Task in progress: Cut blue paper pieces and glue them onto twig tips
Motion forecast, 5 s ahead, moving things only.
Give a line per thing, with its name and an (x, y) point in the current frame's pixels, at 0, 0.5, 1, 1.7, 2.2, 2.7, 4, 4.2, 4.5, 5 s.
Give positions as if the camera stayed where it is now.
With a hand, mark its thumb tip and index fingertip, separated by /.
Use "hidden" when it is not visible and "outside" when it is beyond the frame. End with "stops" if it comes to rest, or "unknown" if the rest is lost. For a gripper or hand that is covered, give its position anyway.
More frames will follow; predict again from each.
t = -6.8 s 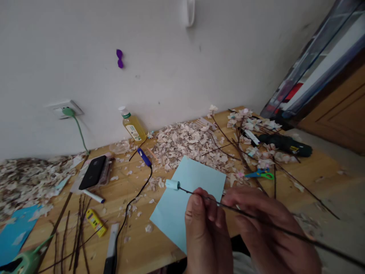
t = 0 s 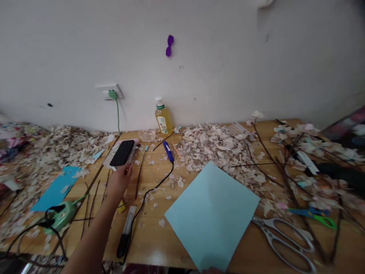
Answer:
light blue paper sheet: (212, 217) (212, 217) (205, 213) (191, 218) (194, 222) (195, 215) (198, 194) stops
large silver scissors: (274, 234) (274, 234) (271, 227) (260, 226) (261, 184) (230, 177) outside outside outside hidden
small light blue paper strip: hidden hidden hidden (259, 198) (259, 198) (259, 198) outside outside outside outside
left hand: (130, 169)/(130, 171) (110, 190)/(110, 190) (175, 236)/(184, 220) (150, 255)/(153, 238) (169, 263)/(185, 262) (183, 238)/(201, 231) outside/(272, 272) (267, 260)/(294, 262) (266, 255)/(295, 263) (273, 264)/(300, 271)

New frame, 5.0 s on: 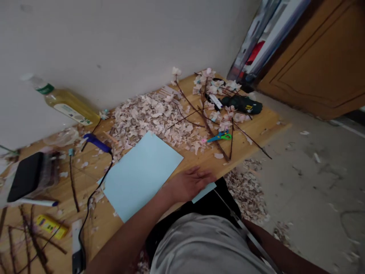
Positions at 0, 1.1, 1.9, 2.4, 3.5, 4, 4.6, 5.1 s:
large silver scissors: hidden (243, 222) (242, 221) hidden hidden (189, 167) (180, 177) (239, 213)
small light blue paper strip: (204, 192) (197, 186) (197, 186) (198, 187) (200, 184) (124, 154) (120, 160) (202, 171)
left hand: (203, 186)/(216, 180) (209, 197)/(213, 182) (204, 189)/(213, 181) (205, 189)/(214, 181) (205, 186)/(212, 182) (132, 153)/(134, 151) (136, 162)/(139, 155) (202, 185)/(208, 181)

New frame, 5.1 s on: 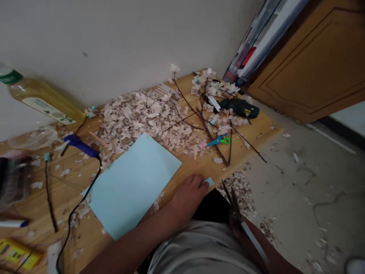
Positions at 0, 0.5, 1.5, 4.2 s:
large silver scissors: (241, 221) (242, 231) stops
small light blue paper strip: (208, 183) (204, 193) (205, 197) (206, 199)
right hand: (230, 227)/(228, 225) (243, 245)/(234, 230) (235, 245)/(248, 251) (238, 245)/(245, 247)

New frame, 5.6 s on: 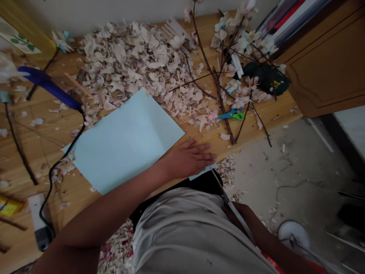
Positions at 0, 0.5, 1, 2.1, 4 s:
right hand: (220, 209)/(227, 219) (224, 216)/(227, 224) unknown

